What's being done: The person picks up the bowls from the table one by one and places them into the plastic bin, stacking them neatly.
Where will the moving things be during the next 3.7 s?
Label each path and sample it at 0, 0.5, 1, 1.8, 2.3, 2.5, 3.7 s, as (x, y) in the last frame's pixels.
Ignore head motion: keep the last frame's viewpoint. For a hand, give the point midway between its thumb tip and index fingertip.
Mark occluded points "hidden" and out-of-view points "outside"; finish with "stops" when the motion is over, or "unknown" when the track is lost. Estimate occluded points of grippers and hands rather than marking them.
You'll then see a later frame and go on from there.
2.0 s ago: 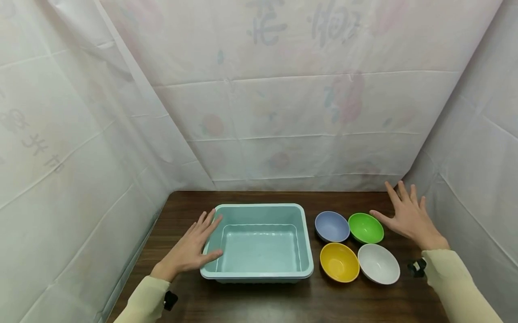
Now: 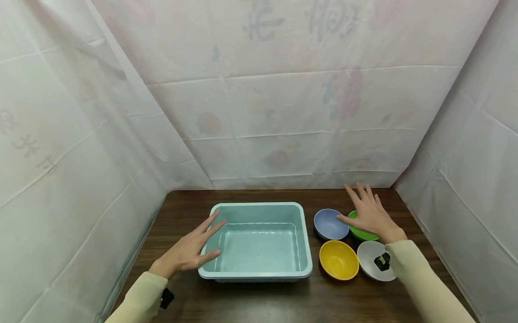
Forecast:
right hand: (335, 201) (326, 203) (319, 209) (314, 214) (311, 219) stops

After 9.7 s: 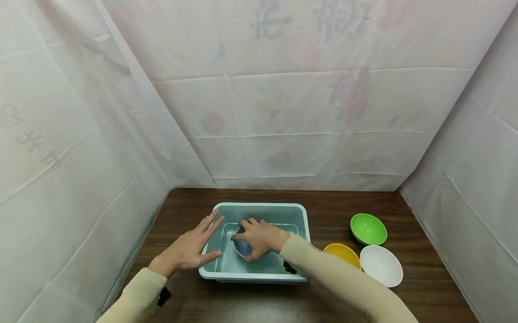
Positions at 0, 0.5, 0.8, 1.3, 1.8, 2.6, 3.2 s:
right hand: (230, 251) (231, 251) (230, 251) (230, 251) (229, 251) (227, 242) (235, 232)

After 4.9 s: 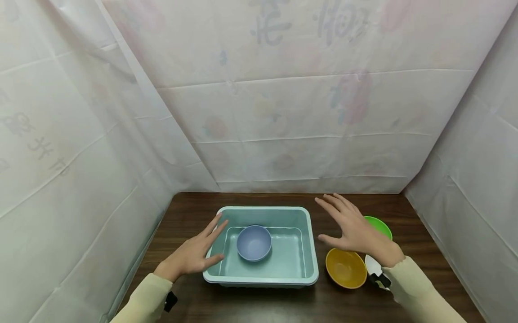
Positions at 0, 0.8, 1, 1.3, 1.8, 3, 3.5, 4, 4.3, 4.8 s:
right hand: (311, 219) (330, 229) (330, 235) (327, 246) (324, 256) (325, 266) stops

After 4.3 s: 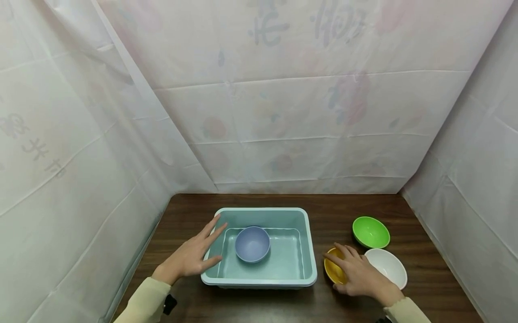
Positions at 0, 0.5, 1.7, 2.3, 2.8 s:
yellow plastic bowl: (344, 267) (345, 268) (344, 258) (342, 242) (343, 237)
right hand: (323, 271) (323, 271) (320, 259) (319, 243) (321, 238)

